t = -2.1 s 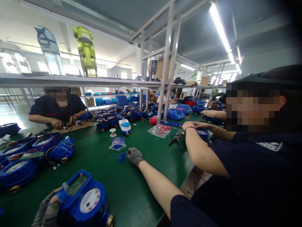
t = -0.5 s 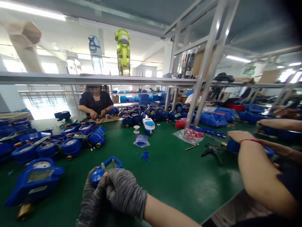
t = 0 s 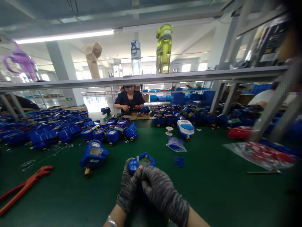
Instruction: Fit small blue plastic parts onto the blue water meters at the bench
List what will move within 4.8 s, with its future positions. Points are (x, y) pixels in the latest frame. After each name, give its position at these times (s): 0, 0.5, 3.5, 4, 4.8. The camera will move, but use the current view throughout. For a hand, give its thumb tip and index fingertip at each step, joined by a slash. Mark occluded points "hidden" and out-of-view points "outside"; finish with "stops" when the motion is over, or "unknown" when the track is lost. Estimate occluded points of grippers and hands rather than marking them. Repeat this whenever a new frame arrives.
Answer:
blue water meter: (142, 170) (143, 172) (148, 183) (145, 186) (149, 185)
right hand: (145, 177)/(141, 179) (141, 188)/(137, 185) (170, 165)/(168, 169) (188, 157)/(186, 156) (195, 178)/(194, 179)

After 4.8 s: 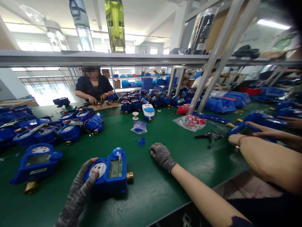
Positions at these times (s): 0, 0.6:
left hand: (96, 171)/(95, 160) (96, 162)/(101, 155)
right hand: (152, 151)/(151, 151) (133, 164)/(131, 164)

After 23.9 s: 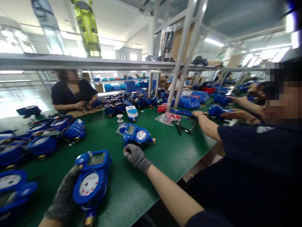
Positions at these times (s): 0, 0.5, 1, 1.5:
right hand: (125, 151)/(124, 151) (111, 156)/(110, 156) (111, 158)/(110, 158) (111, 159)/(110, 158)

